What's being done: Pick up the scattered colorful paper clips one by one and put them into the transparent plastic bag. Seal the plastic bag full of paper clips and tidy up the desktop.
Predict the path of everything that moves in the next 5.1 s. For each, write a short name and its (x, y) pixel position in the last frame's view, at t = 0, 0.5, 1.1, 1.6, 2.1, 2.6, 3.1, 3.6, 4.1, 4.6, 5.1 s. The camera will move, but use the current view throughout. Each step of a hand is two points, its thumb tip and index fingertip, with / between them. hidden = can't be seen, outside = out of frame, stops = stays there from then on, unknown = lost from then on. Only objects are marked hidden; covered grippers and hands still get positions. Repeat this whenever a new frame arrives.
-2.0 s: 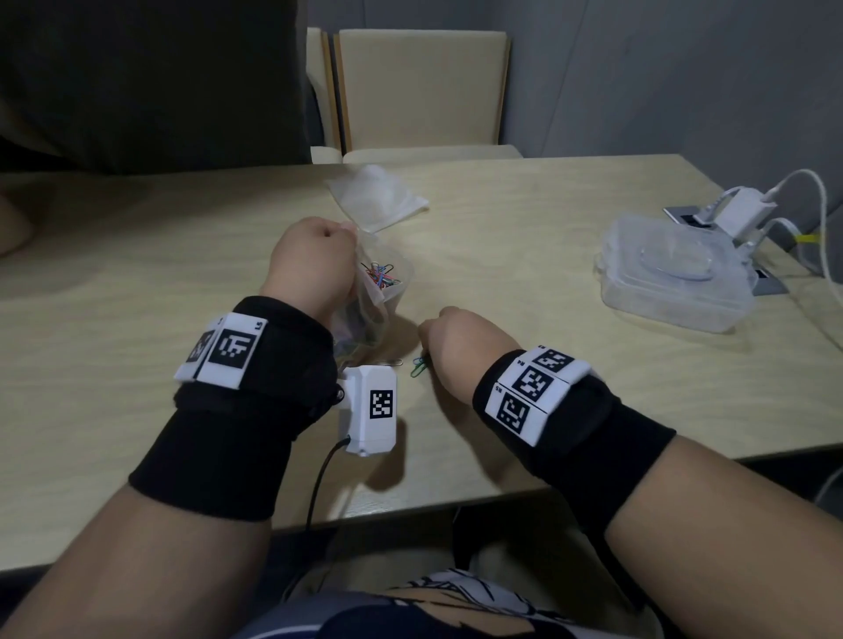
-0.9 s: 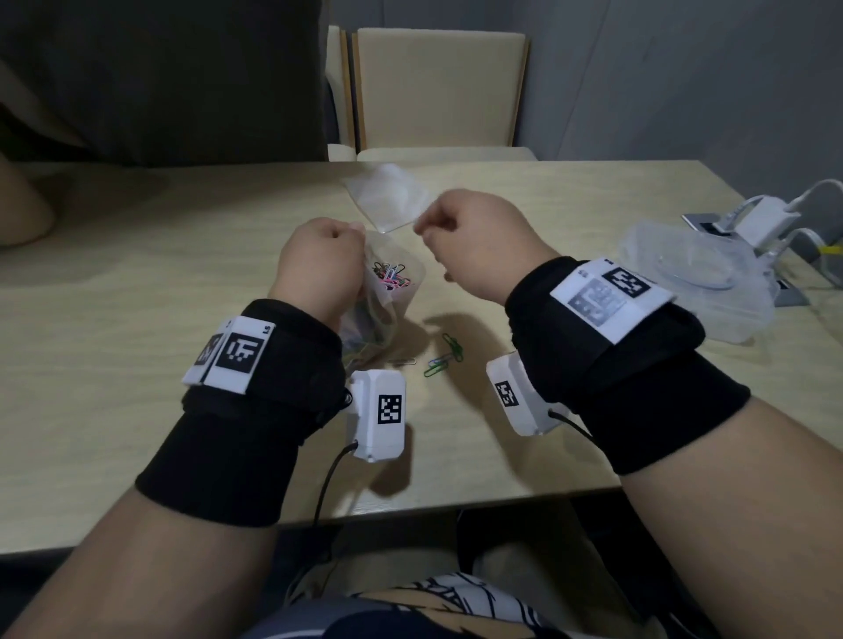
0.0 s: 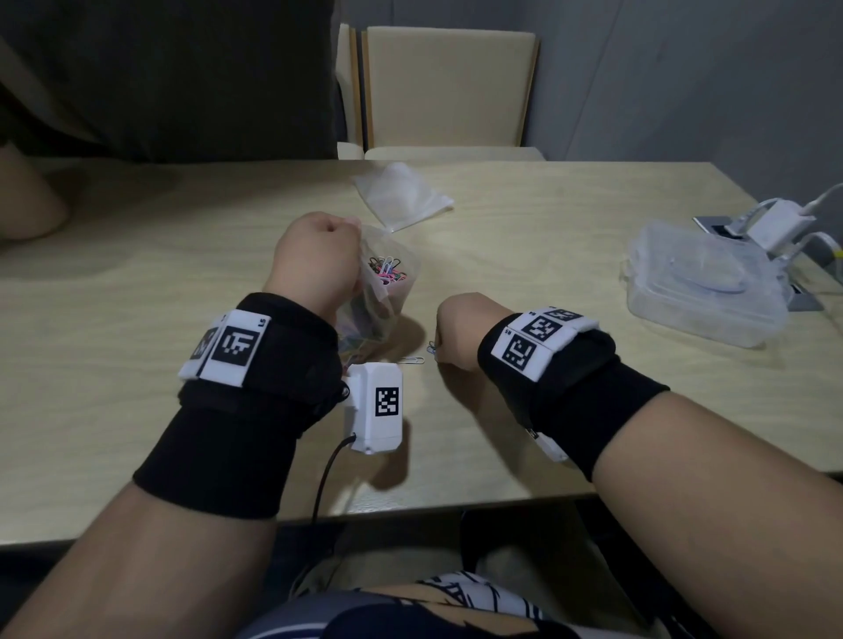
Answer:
clear plastic bag of colorful paper clips: (378, 292) (372, 293) (368, 299) (356, 289) (363, 291) (457, 293) (540, 297) (564, 289) (554, 302) (559, 308) (564, 295)
bunch of green and blue paper clips: (432, 350) (436, 347) (374, 262) hidden hidden hidden hidden hidden hidden hidden hidden
white paper clip: (412, 360) (412, 360) (412, 360) (412, 360) (454, 358) hidden hidden hidden hidden hidden hidden
left hand: (354, 219)/(366, 237) (347, 218)/(361, 234) (352, 222)/(360, 240) (329, 220)/(346, 237) (342, 218)/(355, 240) (438, 227)/(451, 243) (526, 227)/(527, 248) (561, 304)/(546, 266) (507, 235)/(508, 255) (607, 234)/(588, 231) (527, 232)/(526, 234)
right hand: (427, 347)/(448, 349) (432, 343)/(468, 345) (373, 248)/(380, 259) (413, 349)/(425, 345) (445, 361)/(479, 362) (565, 269)/(551, 271) (562, 235)/(552, 248) (617, 251)/(581, 233) (618, 245)/(619, 225) (580, 237)/(626, 221) (633, 236)/(674, 232)

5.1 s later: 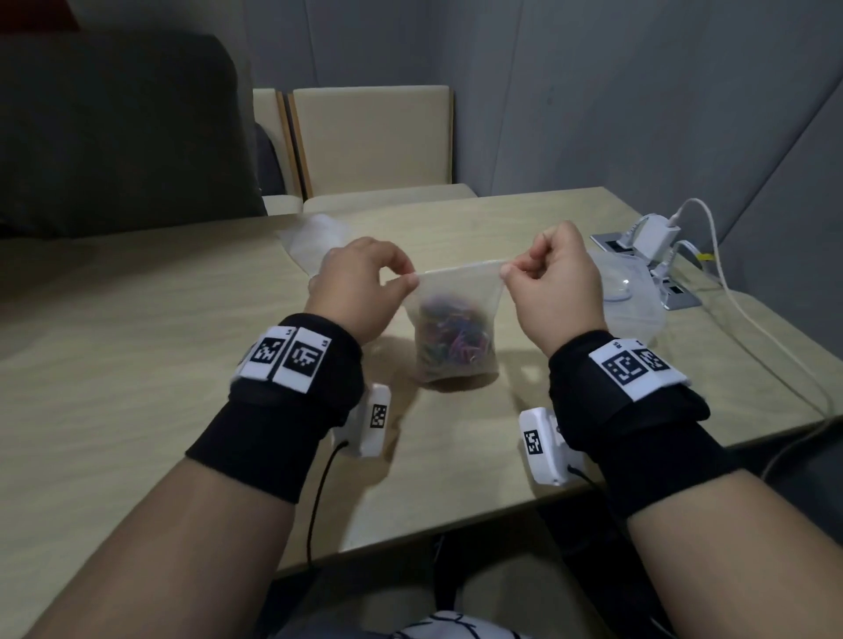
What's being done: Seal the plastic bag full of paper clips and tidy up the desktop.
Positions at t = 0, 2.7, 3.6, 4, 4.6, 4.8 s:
clear plastic bag of colorful paper clips: (456, 324) (464, 296) stops
empty translucent plastic bag: (315, 241) (374, 278) hidden hidden hidden hidden
clear plastic box: (626, 306) (588, 312) (571, 325) (571, 325) (560, 328) (558, 329)
clear plastic box lid with handle: (616, 283) (587, 289) (592, 241) (570, 248) (557, 304) (555, 306)
left hand: (419, 271)/(417, 273) (356, 297)/(342, 292) (538, 330)/(549, 324) (540, 336)/(534, 329) (517, 309)/(499, 314) (505, 305)/(506, 308)
right hand: (509, 265)/(533, 260) (547, 326)/(563, 303) (602, 256)/(617, 256) (577, 271)/(596, 265) (594, 308)/(617, 317) (595, 307)/(615, 325)

